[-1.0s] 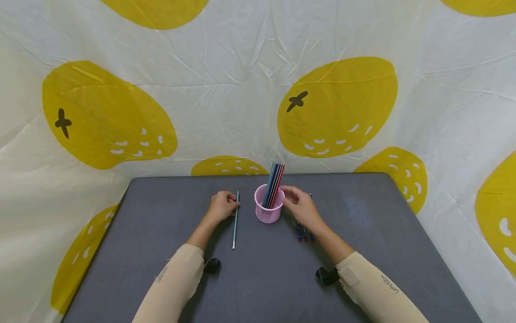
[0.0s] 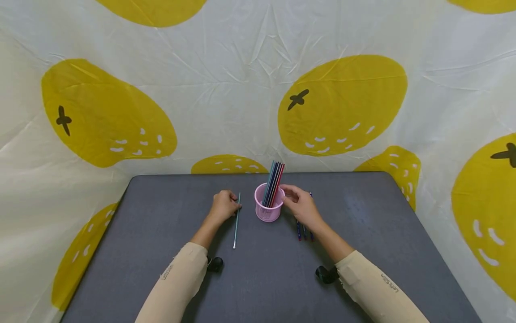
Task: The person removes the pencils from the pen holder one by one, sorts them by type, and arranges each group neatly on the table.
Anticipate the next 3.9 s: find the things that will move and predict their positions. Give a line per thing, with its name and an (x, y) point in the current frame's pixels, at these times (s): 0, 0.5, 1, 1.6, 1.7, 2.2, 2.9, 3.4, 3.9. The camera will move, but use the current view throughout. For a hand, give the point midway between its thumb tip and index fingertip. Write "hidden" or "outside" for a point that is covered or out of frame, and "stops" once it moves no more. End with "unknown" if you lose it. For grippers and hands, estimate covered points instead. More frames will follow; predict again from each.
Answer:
teal pencil: (268, 183) (268, 183) (268, 183) (268, 183) (268, 183) (268, 183) (269, 184) (267, 181) (260, 169)
left hand: (243, 204) (244, 204) (244, 203) (246, 188) (251, 182) (271, 167) (276, 171) (274, 165) (263, 149)

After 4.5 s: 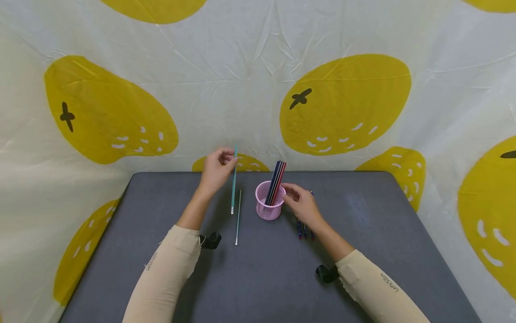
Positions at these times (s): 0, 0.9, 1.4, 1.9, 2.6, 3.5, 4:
teal pencil: (234, 179) (227, 209) (229, 217) stops
left hand: (240, 157) (233, 189) (238, 199) (238, 199) (238, 200) (237, 194) (249, 175)

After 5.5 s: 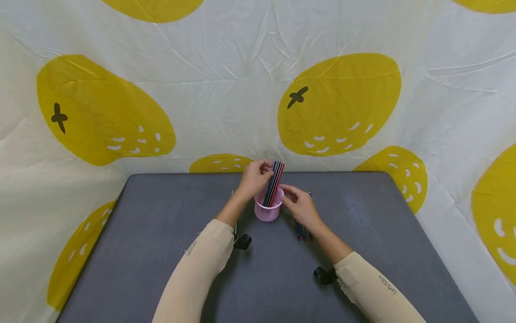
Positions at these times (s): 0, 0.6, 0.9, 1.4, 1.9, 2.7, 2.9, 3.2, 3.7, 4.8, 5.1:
dark blue striped pencil: (269, 184) (264, 170) (250, 164) (223, 180) (212, 205) (219, 216) stops
left hand: (278, 169) (268, 150) (254, 140) (230, 156) (219, 182) (228, 195) (228, 196) (228, 197) (228, 201) (228, 195) (235, 180)

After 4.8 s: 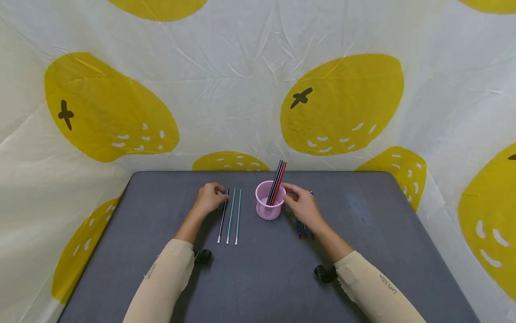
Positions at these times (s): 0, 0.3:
left hand: (231, 194) (238, 179)

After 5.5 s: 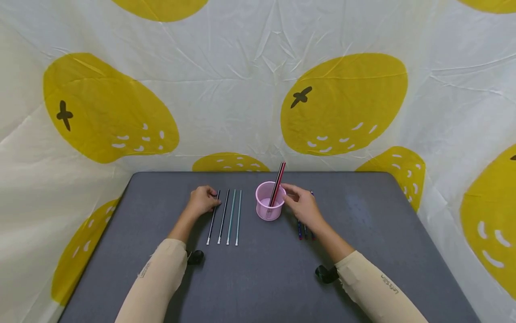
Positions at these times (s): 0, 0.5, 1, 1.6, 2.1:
left hand: (222, 200) (223, 199) (223, 199) (223, 197) (238, 178)

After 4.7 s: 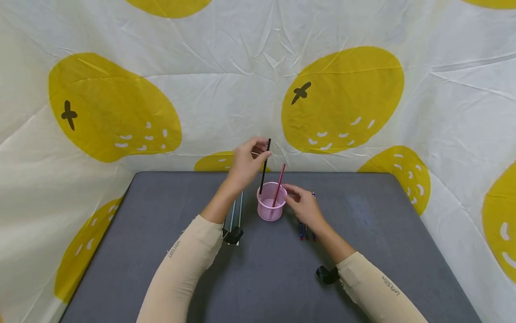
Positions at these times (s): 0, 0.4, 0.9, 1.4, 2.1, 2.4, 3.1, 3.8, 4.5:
black pencil: (264, 168) (244, 167) (219, 183) (205, 200) (204, 210) (204, 211) (204, 211) (201, 216) (201, 216)
left hand: (275, 148) (255, 144) (228, 159) (216, 179) (218, 194) (217, 195) (216, 197) (215, 193) (243, 173)

